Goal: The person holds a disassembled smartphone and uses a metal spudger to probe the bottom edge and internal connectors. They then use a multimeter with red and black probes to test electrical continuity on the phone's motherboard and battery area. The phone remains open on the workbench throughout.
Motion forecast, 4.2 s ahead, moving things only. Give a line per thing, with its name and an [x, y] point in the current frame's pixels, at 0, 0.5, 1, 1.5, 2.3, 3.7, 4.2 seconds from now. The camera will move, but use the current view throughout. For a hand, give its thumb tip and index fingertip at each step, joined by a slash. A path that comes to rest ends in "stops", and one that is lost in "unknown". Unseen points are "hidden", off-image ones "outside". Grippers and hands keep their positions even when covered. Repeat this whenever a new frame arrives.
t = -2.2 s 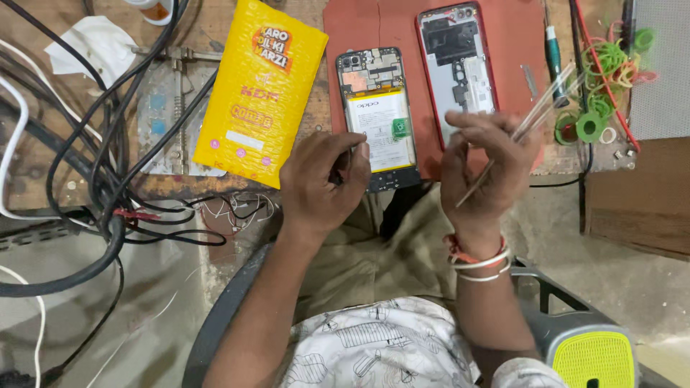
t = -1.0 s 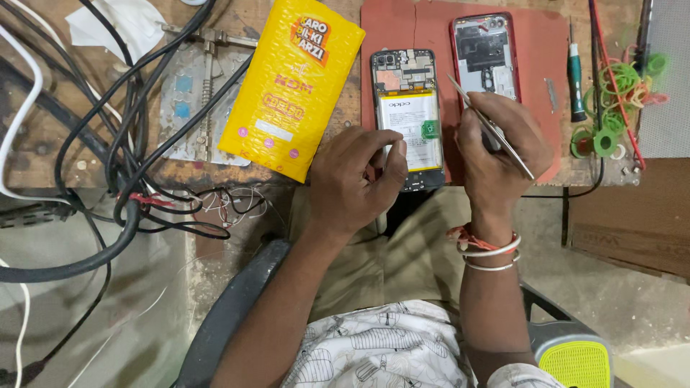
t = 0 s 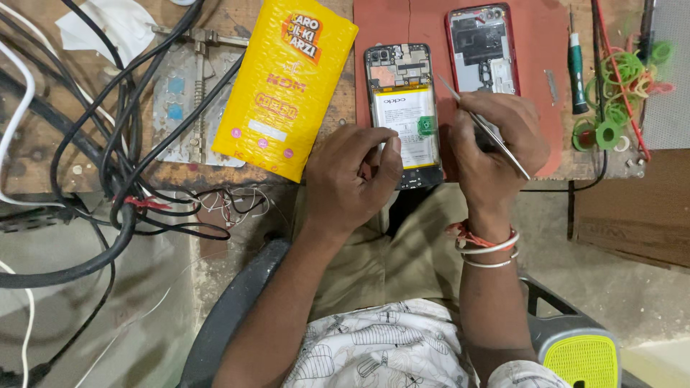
metal tweezers: [485, 128] [478, 220] [498, 216] [564, 107] [557, 134] stops
red-lead multimeter probe: hidden hidden hidden hidden hidden [598, 237] [560, 223]
black-lead multimeter probe: hidden hidden hidden hidden [501, 202] [573, 290] [551, 265]
left hand: [394, 144]/[390, 140] [396, 148]/[394, 142] [407, 149]/[399, 146] [404, 154]/[399, 148] [323, 179]/[302, 90] [341, 171]/[357, 133] [449, 192]/[452, 173]
right hand: [463, 115]/[470, 102] [461, 198]/[472, 188] [493, 209]/[508, 190] [560, 132]/[577, 124] [524, 209]/[554, 207] [553, 252]/[558, 243] [530, 240]/[523, 234]

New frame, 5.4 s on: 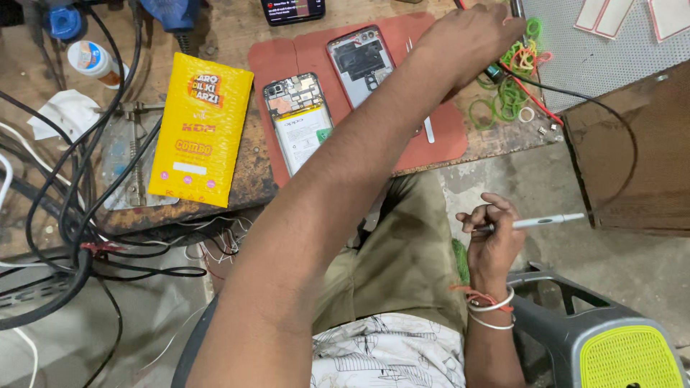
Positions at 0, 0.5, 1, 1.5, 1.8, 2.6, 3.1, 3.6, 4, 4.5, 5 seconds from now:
metal tweezers: [425, 113] [425, 113] [425, 113] [430, 90] [422, 98] [439, 80] [446, 77] hidden hidden hidden hidden
teal screwdriver: [493, 73] [501, 59] [456, 41] [400, 17] [395, 20] hidden hidden hidden hidden hidden [370, 61]
green wire spool: hidden hidden [419, 6] [395, 41] [391, 49] [479, 8] [495, 13] hidden hidden hidden [331, 71]
red-lead multimeter probe: hidden hidden hidden hidden hidden [493, 171] [493, 171] [484, 186] [486, 191] [485, 194] [567, 214]
black-lead multimeter probe: [534, 222] [448, 130] [437, 119] [478, 107] [494, 150] [554, 211] [522, 185] [513, 191] [505, 195] [499, 198] [582, 231]
left hand: [488, 45]/[501, 29] [498, 44]/[517, 27] [429, 16]/[408, 1] [421, 46]/[396, 41] [424, 53]/[404, 36] [498, 42]/[478, 54] [498, 36]/[497, 32] [470, 67]/[466, 55] [470, 75]/[463, 62] [494, 58]/[485, 40] [326, 94]/[353, 32]
right hand: [497, 208]/[487, 195] [436, 135]/[441, 128] [425, 131]/[436, 123] [442, 121]/[439, 125] [446, 145]/[443, 145] [536, 185]/[523, 193] [504, 162]/[528, 143] [501, 166]/[498, 160] [489, 179]/[487, 174] [483, 183]/[482, 179] [570, 204]/[569, 197]

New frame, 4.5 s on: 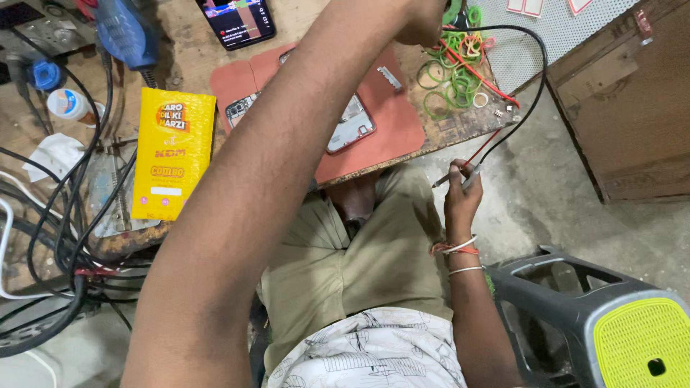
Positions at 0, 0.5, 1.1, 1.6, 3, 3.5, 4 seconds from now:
teal screwdriver: hidden [233, 63] [134, 67] hidden [133, 96] stops
green wire spool: hidden [203, 75] [128, 79] [185, 56] [190, 63] stops
red-lead multimeter probe: [450, 176] [519, 183] [502, 187] [359, 281] [347, 255] [270, 261] [158, 195]
black-lead multimeter probe: [470, 179] [547, 198] [587, 199] [484, 232] [453, 250] [388, 287] [473, 261]
left hand: [426, 42]/[417, 26] [239, 99]/[247, 39] [163, 90]/[142, 48] [208, 74]/[175, 32] [347, 218]/[351, 186] [273, 256]/[270, 230] [216, 207]/[200, 192]
right hand: [455, 166]/[456, 162] [535, 174]/[537, 167] [573, 143]/[573, 121] [436, 229]/[422, 204] [406, 243]/[406, 234] [331, 277]/[335, 268] [495, 245]/[439, 237]

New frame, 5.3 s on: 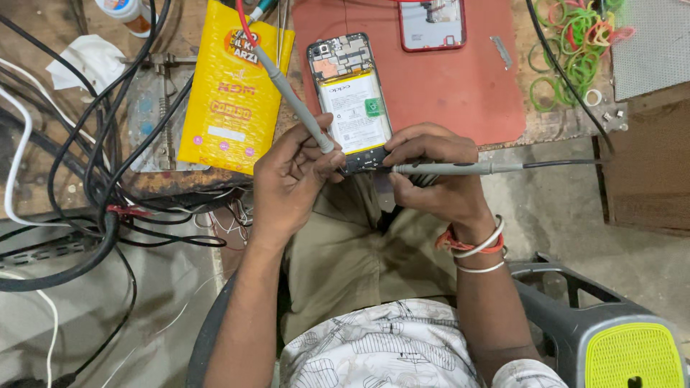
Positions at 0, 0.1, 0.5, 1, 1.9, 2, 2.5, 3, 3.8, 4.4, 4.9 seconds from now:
black-lead multimeter probe: [453, 168] [451, 170] [461, 164] [474, 162] [478, 162] [478, 162] [478, 163] [477, 164] [478, 167] [460, 131] [470, 138]
right hand: [393, 178]/[394, 161] [391, 178]/[392, 160] [397, 173]/[398, 159] [407, 167]/[411, 158] [408, 163]/[412, 156] [409, 164]/[413, 157] [406, 164]/[412, 158] [406, 165]/[412, 157] [407, 165]/[411, 157] [395, 145]/[406, 149] [399, 149]/[408, 153]

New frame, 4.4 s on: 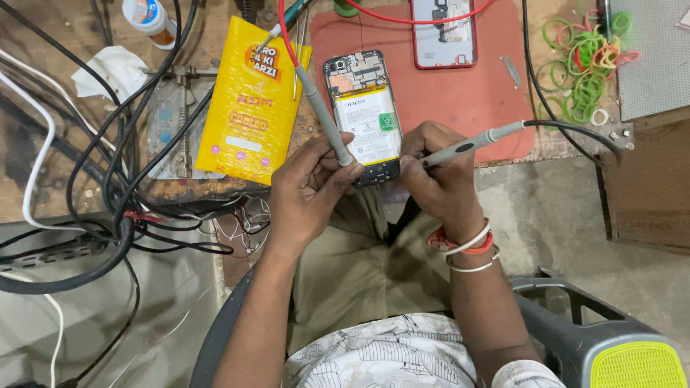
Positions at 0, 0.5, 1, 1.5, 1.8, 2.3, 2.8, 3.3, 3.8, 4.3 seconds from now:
red-lead multimeter probe: [323, 116] [318, 119] [322, 116] [322, 116] [323, 116] [321, 118] [311, 123] [310, 124] [312, 125] [316, 125]
black-lead multimeter probe: [469, 144] [479, 151] [474, 168] [465, 171] [464, 170] [463, 172] [459, 177] [459, 180] [463, 156] [458, 96]
right hand: [405, 156]/[416, 161] [409, 160]/[418, 165] [399, 173]/[409, 169] [391, 176]/[403, 170] [390, 176]/[402, 170] [393, 177]/[403, 170] [399, 185]/[410, 179] [399, 187]/[412, 180] [418, 143]/[418, 130] [417, 72]/[405, 71]

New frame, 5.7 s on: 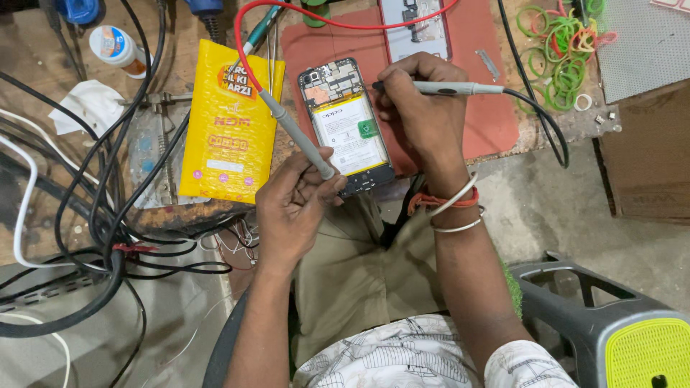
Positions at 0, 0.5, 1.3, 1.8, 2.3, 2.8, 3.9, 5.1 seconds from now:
red-lead multimeter probe: [298, 135] [299, 135] [299, 137] [298, 136] [299, 137] [298, 137] [298, 137] [227, 64]
left hand: [334, 181]/[327, 150] [337, 182]/[328, 151] [339, 182]/[328, 152] [335, 181]/[328, 151] [338, 182]/[329, 151] [339, 182]/[328, 152] [338, 182]/[329, 151] [294, 91]/[270, 76]

